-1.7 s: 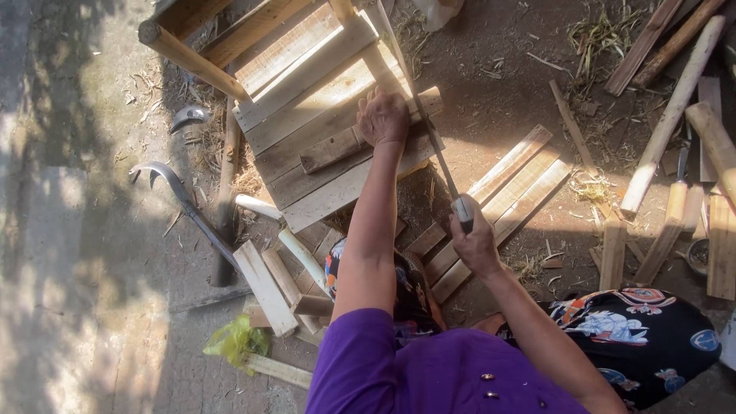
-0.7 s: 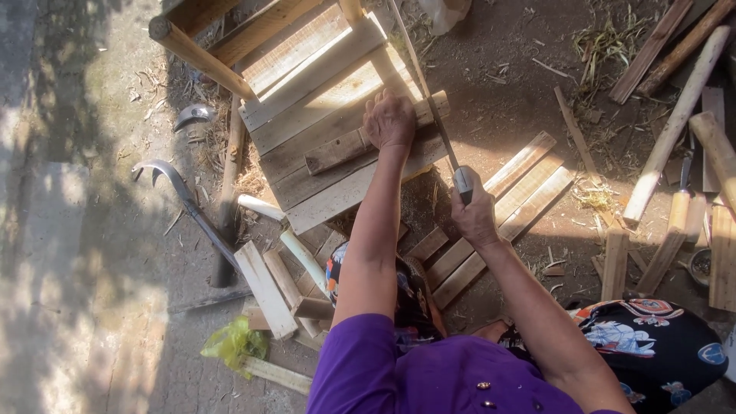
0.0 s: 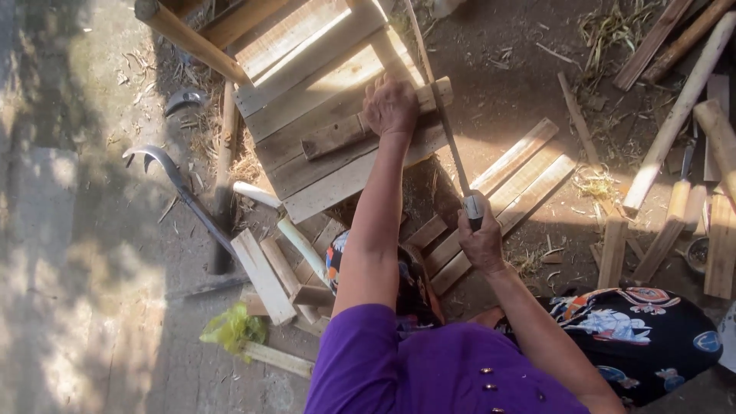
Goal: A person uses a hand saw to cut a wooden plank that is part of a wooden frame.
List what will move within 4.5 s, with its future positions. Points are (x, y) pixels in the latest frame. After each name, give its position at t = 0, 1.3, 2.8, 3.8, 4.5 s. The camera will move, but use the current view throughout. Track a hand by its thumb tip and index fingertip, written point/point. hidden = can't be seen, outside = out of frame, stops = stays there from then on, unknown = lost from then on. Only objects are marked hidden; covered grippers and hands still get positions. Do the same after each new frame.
hand saw with black and white handle: (444, 124) (448, 95) (442, 110) (486, 153) (486, 151)
left hand: (403, 87)/(397, 90) (403, 85)/(398, 90) (395, 77)/(400, 88) (414, 114)/(405, 88) (418, 97)/(404, 108)
right hand: (455, 212)/(467, 197) (459, 188)/(472, 167) (455, 192)/(463, 172) (485, 232)/(496, 210) (483, 237)/(500, 217)

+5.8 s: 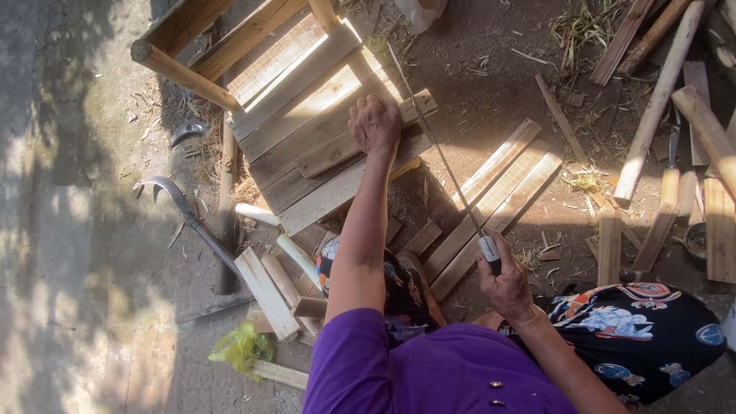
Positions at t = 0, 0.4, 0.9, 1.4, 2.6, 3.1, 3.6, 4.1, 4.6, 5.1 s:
hand saw with black and white handle: (446, 168) (424, 126) (438, 157) (405, 87) (424, 126) (425, 133) (425, 119) (430, 125) (452, 180) (403, 85)
right hand: (480, 256)/(485, 231) (449, 212)/(453, 189) (466, 245)/(469, 222) (435, 169)/(437, 145) (450, 207)/(455, 185) (448, 211)/(455, 189) (455, 205)/(462, 178) (454, 217)/(464, 191) (481, 274)/(487, 249) (429, 170)/(434, 145)

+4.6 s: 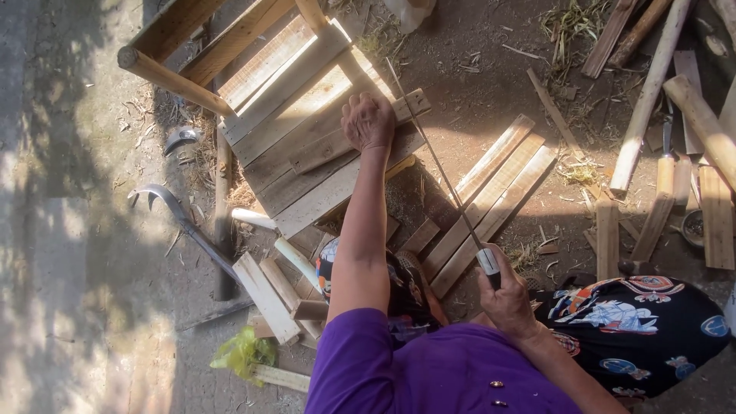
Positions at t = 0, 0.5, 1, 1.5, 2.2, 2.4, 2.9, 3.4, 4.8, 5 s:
hand saw with black and white handle: (446, 178) (394, 84) (440, 169) (398, 96) (395, 83) (415, 126) (408, 106) (429, 160) (398, 90) (406, 96)
right hand: (478, 272)/(483, 246) (422, 168)/(427, 143) (471, 260)/(478, 233) (428, 175)/(431, 148) (425, 164)/(427, 141) (437, 208)/(442, 184) (431, 187)/(438, 160) (452, 243)/(455, 216) (424, 170)/(426, 147) (426, 176)/(431, 148)

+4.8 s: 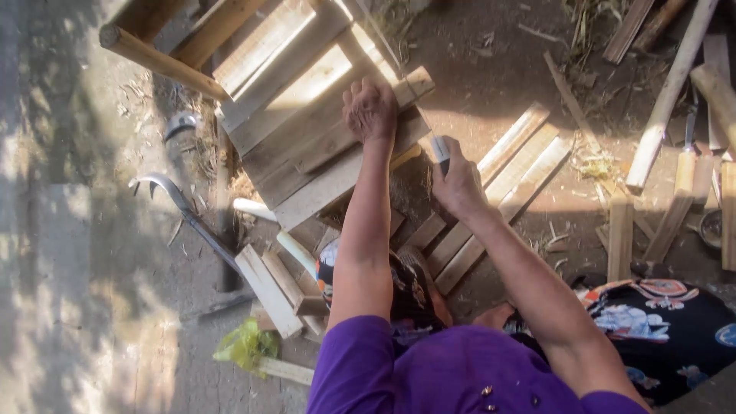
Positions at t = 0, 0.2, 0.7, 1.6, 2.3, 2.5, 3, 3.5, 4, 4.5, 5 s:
hand saw with black and white handle: (405, 78) (414, 85) (414, 99) (453, 175) (421, 113) (407, 81) (436, 149) (422, 88) (419, 95) (427, 99) (513, 117)
short wooden plank: (363, 120) (365, 117) (364, 121) (363, 120) (364, 120) (360, 121) (362, 123) (370, 118) (367, 122) (373, 126) (418, 156)
left hand: (381, 88)/(374, 95) (380, 84)/(376, 91) (378, 89)/(375, 96) (378, 88)/(374, 95) (378, 86)/(381, 97) (375, 89)/(371, 97) (380, 93)/(375, 100) (391, 87)/(386, 95) (385, 90)/(380, 97) (402, 129)/(397, 100) (450, 140)/(441, 141)
right hand: (432, 164)/(434, 139) (434, 171)/(439, 141) (442, 182)/(443, 159) (482, 265)/(488, 241) (449, 197)/(450, 172) (430, 165)/(435, 139) (464, 238)/(469, 211) (435, 180)/(445, 152) (437, 183)/(447, 159) (443, 182)/(454, 158) (510, 203)/(524, 186)

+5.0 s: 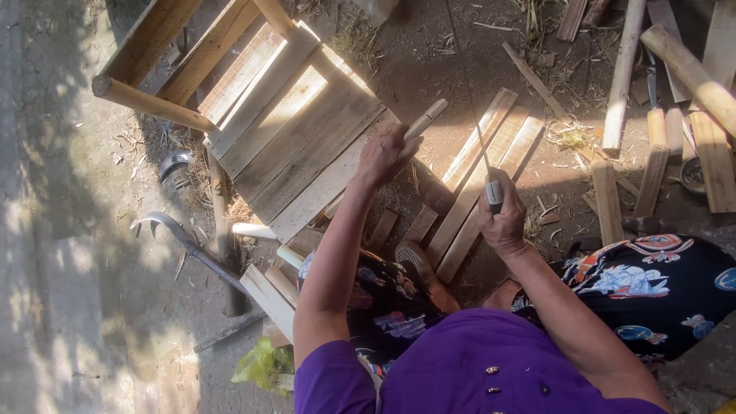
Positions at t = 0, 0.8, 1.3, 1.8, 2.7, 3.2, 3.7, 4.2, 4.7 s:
hand saw with black and white handle: (473, 108) (470, 125) (421, 148) (428, 164) (404, 131) (378, 78) (436, 117) (437, 177) (440, 191)
short wooden plank: (389, 158) (355, 138) (349, 136) (347, 137) (343, 139) (348, 134) (342, 141) stops
left hand: (417, 138)/(409, 141) (395, 114)/(379, 111) (385, 118)/(374, 95) (369, 99)/(359, 109) (357, 102)/(353, 112) (365, 101)/(360, 108) (359, 103)/(354, 115) (373, 108)/(360, 120) (366, 107)/(358, 118)
right hand: (483, 190)/(494, 172) (478, 209)/(493, 188) (459, 228)/(463, 202) (470, 246)/(472, 219) (450, 213)/(452, 189) (412, 156)/(412, 132) (463, 197)/(464, 172) (477, 256)/(479, 231) (484, 268)/(484, 242)

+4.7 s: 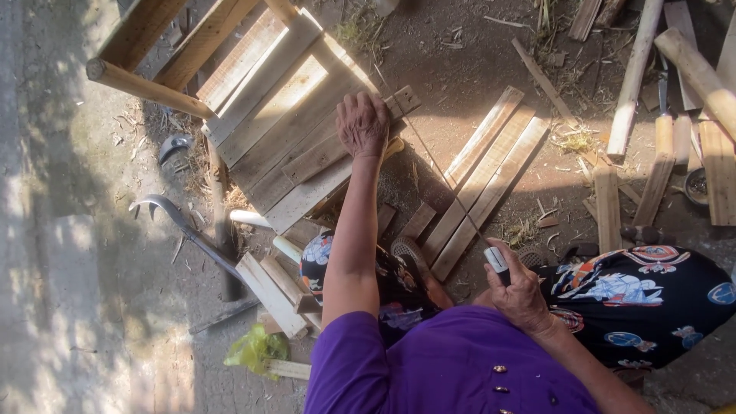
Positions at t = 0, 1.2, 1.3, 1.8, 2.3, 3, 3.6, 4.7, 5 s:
hand saw with black and white handle: (447, 186) (409, 120) (412, 112) (470, 124) (482, 177) (498, 181) stops
short wooden plank: (351, 136) (355, 138) (359, 135) (393, 163) (449, 177) (473, 197) (490, 202) (490, 231) (485, 226)
left hand: (376, 96)/(367, 108) (378, 100)/(370, 111) (395, 107)/(382, 108) (423, 154)/(424, 149) (488, 150)/(476, 166) (527, 184)/(509, 194) (545, 195)/(523, 211) (538, 236)/(507, 248) (532, 231)/(505, 243)
right hand: (487, 266)/(488, 240) (436, 195)/(439, 172) (436, 195)/(445, 171) (491, 208)/(496, 191) (485, 244)/(495, 213) (527, 181)/(530, 168) (559, 181)/(549, 183) (517, 197)/(518, 214) (512, 194)/(513, 209)

